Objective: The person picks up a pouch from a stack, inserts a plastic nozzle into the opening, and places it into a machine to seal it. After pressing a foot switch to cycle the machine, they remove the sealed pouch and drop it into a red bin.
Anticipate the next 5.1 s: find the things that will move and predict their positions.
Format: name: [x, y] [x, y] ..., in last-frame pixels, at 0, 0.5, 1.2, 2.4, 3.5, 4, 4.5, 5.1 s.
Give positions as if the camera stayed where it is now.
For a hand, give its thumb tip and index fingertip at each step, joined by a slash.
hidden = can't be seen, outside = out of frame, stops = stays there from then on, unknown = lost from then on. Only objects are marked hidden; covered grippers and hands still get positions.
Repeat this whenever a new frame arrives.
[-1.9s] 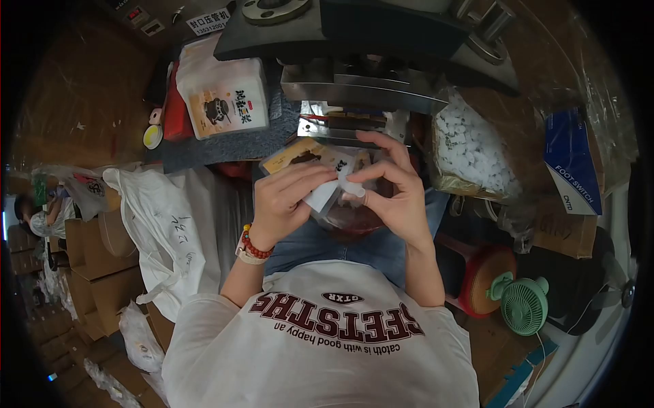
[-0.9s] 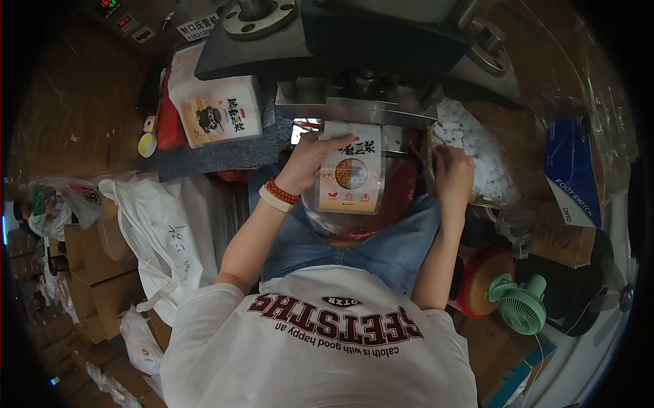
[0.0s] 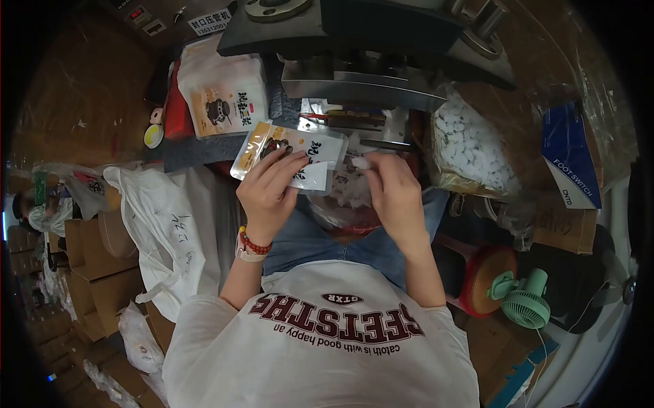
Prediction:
printed pouch: [289, 157] [321, 162] [354, 153] hidden hidden hidden hidden hidden
printed pouch: [227, 106] [227, 106] [227, 106] [349, 174] [350, 169] stops
printed pouch: hidden hidden hidden hidden hidden [238, 122] [253, 143] [261, 157]
left hand: [287, 180]/[303, 159] [302, 186]/[325, 162] [346, 133]/[350, 135] [335, 181]/[347, 168] [242, 78]/[207, 64] [270, 121]/[241, 94] [267, 169]/[272, 142] [267, 174]/[275, 154]
right hand: [371, 177]/[366, 150] [371, 190]/[360, 167] [446, 147]/[449, 135] [377, 179]/[387, 134] [375, 400]/outside [444, 141]/[450, 128] [373, 184]/[375, 158] [365, 192]/[381, 169]

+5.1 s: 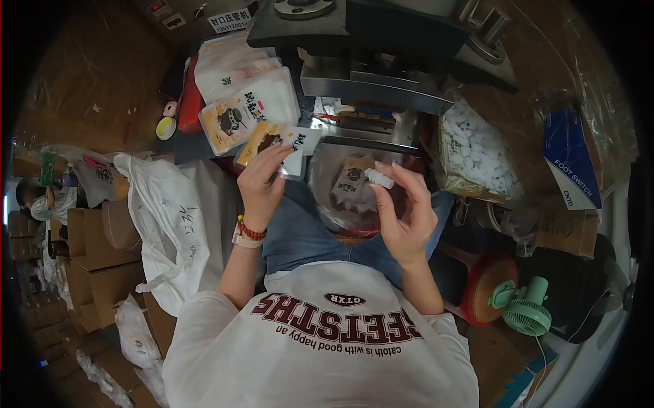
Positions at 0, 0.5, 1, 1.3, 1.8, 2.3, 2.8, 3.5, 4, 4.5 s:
printed pouch: [278, 148] [362, 192] [363, 153] [364, 157] [364, 157] [364, 157] hidden hidden hidden hidden
printed pouch: [240, 119] [240, 119] [240, 119] [252, 134] [334, 200] [360, 174] [369, 151] [366, 147] hidden hidden
printed pouch: hidden hidden hidden hidden [252, 115] [252, 115] [252, 115] [270, 147] [361, 178] [364, 157]
white plastic nozzle: [379, 178] [371, 148] hidden hidden hidden hidden hidden hidden hidden hidden
white plastic nozzle: hidden hidden hidden [454, 147] [357, 197] [386, 178] hidden hidden hidden hidden
white plastic nozzle: hidden hidden hidden hidden hidden hidden hidden [400, 157] [372, 137] hidden
left hand: [279, 169]/[288, 149] [356, 177]/[358, 179] [355, 134]/[351, 133] [275, 165]/[268, 133] [322, 196]/[341, 184] [356, 187]/[368, 174] [360, 125]/[364, 132] [271, 165]/[282, 146] [361, 168]/[363, 166] [359, 132]/[361, 134]
right hand: [376, 187]/[392, 164] [393, 172]/[412, 138] [448, 153]/[453, 143] [446, 150]/[454, 136] [353, 202]/[353, 181] [378, 190]/[382, 165] [452, 141]/[461, 131] [394, 174]/[408, 145] [392, 157]/[403, 138] [445, 140]/[450, 133]

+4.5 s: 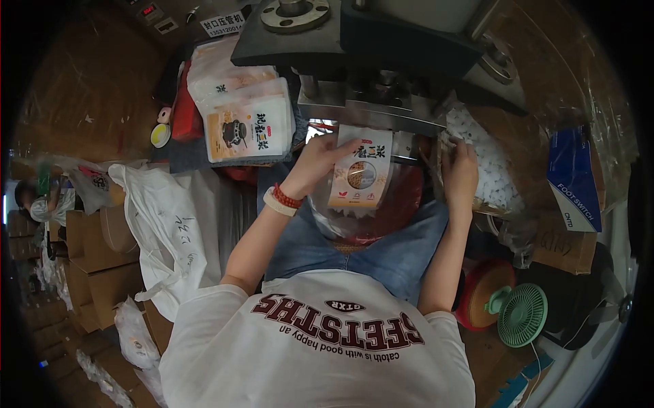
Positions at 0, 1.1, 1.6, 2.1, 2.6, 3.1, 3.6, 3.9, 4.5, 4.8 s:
printed pouch: [361, 169] [340, 187] [340, 187] hidden hidden hidden hidden hidden hidden hidden
printed pouch: [246, 131] [240, 118] [256, 149] [304, 177] [354, 192] [359, 171] [353, 181] stops
stack of printed pouches: [240, 104] [230, 93] [234, 96] stops
white plastic nozzle: hidden hidden hidden [370, 199] [366, 140] hidden hidden hidden hidden hidden
left hand: [356, 145]/[358, 145] [286, 156]/[262, 116] [261, 175]/[269, 154] [307, 199]/[324, 182] [361, 170]/[364, 174] [354, 141]/[358, 146] [256, 242]/[257, 246] [260, 272]/[258, 274] [273, 264]/[263, 266] [273, 265]/[263, 261]
right hand: [445, 151]/[450, 144] [265, 120]/[271, 87] [452, 152]/[455, 144] [371, 207]/[379, 190] [444, 169]/[456, 153] [458, 162]/[462, 154] [374, 241]/[371, 232] [365, 242]/[362, 234] [343, 245]/[340, 239] [326, 247]/[326, 243]

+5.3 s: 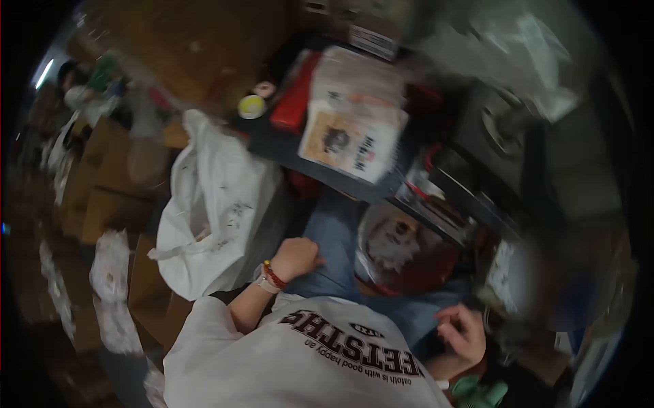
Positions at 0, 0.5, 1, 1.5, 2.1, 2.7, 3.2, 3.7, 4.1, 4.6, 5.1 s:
printed pouch: [347, 146] [351, 157] [356, 189] [411, 277] [443, 251] [445, 253] hidden hidden hidden hidden hidden
printed pouch: hidden hidden [362, 152] [362, 152] [362, 152] [356, 192] [433, 281] [446, 279] [449, 254] [450, 255] hidden
printed pouch: hidden hidden hidden hidden hidden [357, 149] [357, 149] [357, 149] [357, 149] [353, 192] [421, 266]
white plastic nozzle: hidden hidden [509, 284] [426, 295] hidden hidden hidden hidden hidden hidden hidden
white plastic nozzle: hidden hidden hidden hidden hidden [450, 278] [448, 281] [452, 254] hidden hidden hidden
white plastic nozzle: hidden hidden hidden hidden hidden hidden hidden hidden hidden [474, 281] [440, 263]
left hand: [320, 264]/[308, 258] [358, 200]/[374, 174] [347, 208]/[364, 198] [376, 271]/[400, 268] [442, 225]/[440, 229] [342, 214]/[356, 196] [390, 267]/[413, 261] [418, 265]/[421, 260] [444, 224]/[442, 231] [342, 214]/[363, 199] [407, 269]/[412, 265]
right hand: [437, 328]/[436, 320] [505, 277]/[512, 270] [504, 273]/[512, 267] [422, 303]/[434, 293] [498, 259]/[505, 251] [444, 283]/[456, 275] [434, 295]/[445, 283] [453, 269]/[467, 256] [495, 257]/[498, 256] [467, 285]/[481, 271] [439, 278]/[453, 262]

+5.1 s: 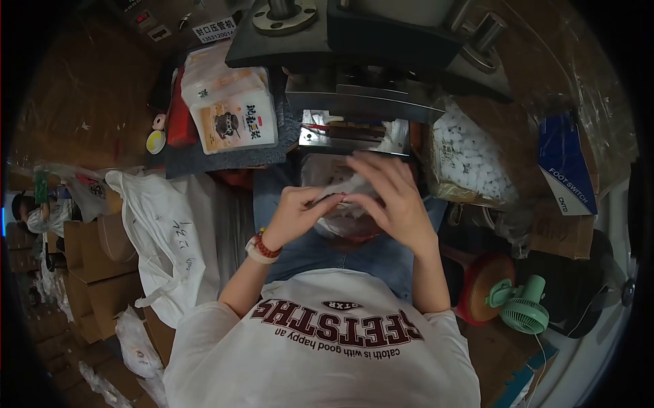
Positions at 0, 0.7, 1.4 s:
printed pouch: [342, 194] [353, 169] hidden
printed pouch: [236, 122] [235, 120] [314, 191]
left hand: [334, 205]/[338, 198] [287, 140]/[258, 107] [309, 212]/[330, 195]
right hand: [358, 195]/[358, 171] [449, 161]/[454, 154] [353, 210]/[357, 190]

